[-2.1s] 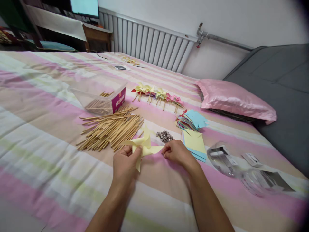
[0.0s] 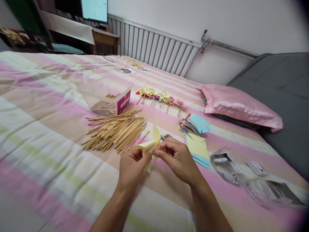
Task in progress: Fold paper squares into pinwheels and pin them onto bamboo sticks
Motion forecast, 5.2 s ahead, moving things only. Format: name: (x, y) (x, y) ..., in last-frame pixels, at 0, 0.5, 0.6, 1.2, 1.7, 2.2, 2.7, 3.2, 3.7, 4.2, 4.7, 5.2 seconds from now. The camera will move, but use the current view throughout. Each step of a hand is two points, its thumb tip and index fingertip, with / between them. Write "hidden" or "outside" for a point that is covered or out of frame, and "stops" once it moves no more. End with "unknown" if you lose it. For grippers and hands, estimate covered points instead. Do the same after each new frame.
yellow paper pinwheel: (152, 146) (152, 145) (152, 145) (153, 146) (153, 146) (155, 146) (166, 150) (178, 155) (189, 150) (186, 152) (190, 155) (190, 156)
bamboo stick: (139, 142) (139, 142) (139, 142) (139, 142) (139, 142) (139, 142) (139, 142) (141, 147) (164, 145) (174, 148) (176, 153) (178, 151)
left hand: (154, 150)/(153, 155) (153, 150)/(153, 150) (152, 150)/(153, 151) (152, 150)/(152, 151) (152, 151)/(151, 147) (154, 151)/(155, 146) (154, 158)/(159, 152) (140, 152)/(144, 144) (155, 151)/(158, 146) (159, 157)/(157, 171) (162, 157)/(159, 173) (161, 157)/(164, 161)
right hand: (156, 151)/(155, 154) (155, 151)/(158, 152) (155, 150)/(158, 150) (153, 151)/(149, 148) (152, 150)/(147, 146) (155, 148)/(153, 150) (166, 154)/(165, 153) (176, 161)/(174, 155) (185, 154)/(183, 150) (183, 151)/(184, 148) (191, 152)/(191, 148) (189, 154)/(192, 151)

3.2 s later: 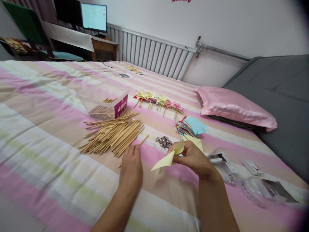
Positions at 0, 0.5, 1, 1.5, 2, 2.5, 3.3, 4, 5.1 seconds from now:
yellow paper pinwheel: (171, 155) (181, 151) (176, 152) (179, 155) (178, 156) (170, 156) (174, 154) (173, 148) (176, 135)
bamboo stick: (137, 149) (156, 146) (163, 148) (163, 152) (164, 150) (157, 150) (157, 150) (151, 152) (163, 150)
left hand: (137, 155)/(140, 146) (150, 153)/(154, 148) (153, 158)/(151, 172) (155, 158)/(153, 173) (154, 158)/(158, 162) (149, 154)/(154, 152) (148, 153)/(153, 153) (149, 153)/(154, 153) (156, 160)/(160, 164)
right hand: (168, 161)/(167, 156) (176, 154)/(175, 151) (173, 151)/(174, 148) (179, 152)/(180, 149) (178, 154)/(180, 151) (169, 156)/(174, 153) (171, 153)/(175, 148) (171, 145)/(171, 142) (180, 132)/(177, 130)

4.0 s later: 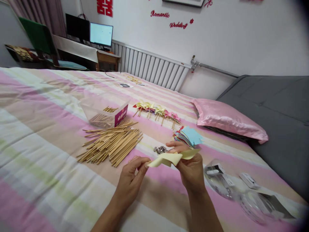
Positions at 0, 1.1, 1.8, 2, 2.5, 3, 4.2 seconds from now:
yellow paper pinwheel: (172, 159) (175, 146) (175, 146) (168, 140) (159, 135) (159, 137) (172, 145)
bamboo stick: (152, 162) (162, 161) (163, 163) (159, 160) (155, 156) stops
silver thumbtack: hidden (175, 145) (169, 141) (168, 140) (159, 134) (159, 136) (172, 145)
left hand: (149, 163)/(153, 164) (155, 171)/(159, 175) (157, 173)/(160, 180) (157, 171)/(159, 178) (156, 168)/(156, 175) (155, 168)/(156, 175) (144, 164)/(149, 163)
right hand: (171, 156)/(170, 153) (179, 143)/(175, 141) (175, 145)/(175, 141) (180, 141)/(177, 137) (181, 142)/(183, 141) (180, 142)/(182, 141) (177, 151)/(178, 147)

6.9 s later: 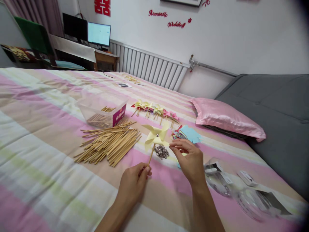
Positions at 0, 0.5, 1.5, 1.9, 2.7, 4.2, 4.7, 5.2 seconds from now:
yellow paper pinwheel: (157, 135) (154, 134) (165, 129) (164, 126) (175, 117) (171, 113) stops
bamboo stick: (152, 155) (150, 153) (157, 150) (156, 148) (167, 137) (167, 120) stops
silver thumbtack: (157, 135) (155, 134) (164, 129) (163, 126) (172, 116) hidden hidden hidden
left hand: (150, 167)/(152, 175) (149, 166)/(152, 173) (152, 167)/(154, 171) (150, 166)/(153, 174) (154, 184)/(159, 183) unknown
right hand: (173, 146)/(170, 146) (170, 146)/(174, 146) (152, 157)/(150, 161) (151, 157)/(149, 158) (157, 146)/(157, 149) (162, 120)/(165, 121) unknown

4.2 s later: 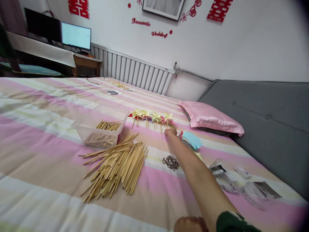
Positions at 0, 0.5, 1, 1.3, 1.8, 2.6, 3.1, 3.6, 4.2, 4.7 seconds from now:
yellow paper square: (198, 156) (198, 156) (198, 156) (198, 156) (200, 160) (201, 157) (208, 156) (178, 200) (173, 192) (178, 196)

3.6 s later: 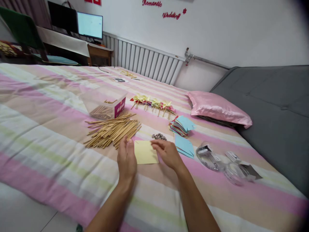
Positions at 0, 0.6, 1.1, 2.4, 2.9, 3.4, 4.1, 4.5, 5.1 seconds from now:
yellow paper square: (145, 152) (148, 152) (150, 154) (142, 142) stops
right hand: (154, 147)/(150, 143) (156, 147)/(156, 140) (159, 149)/(160, 140) unknown

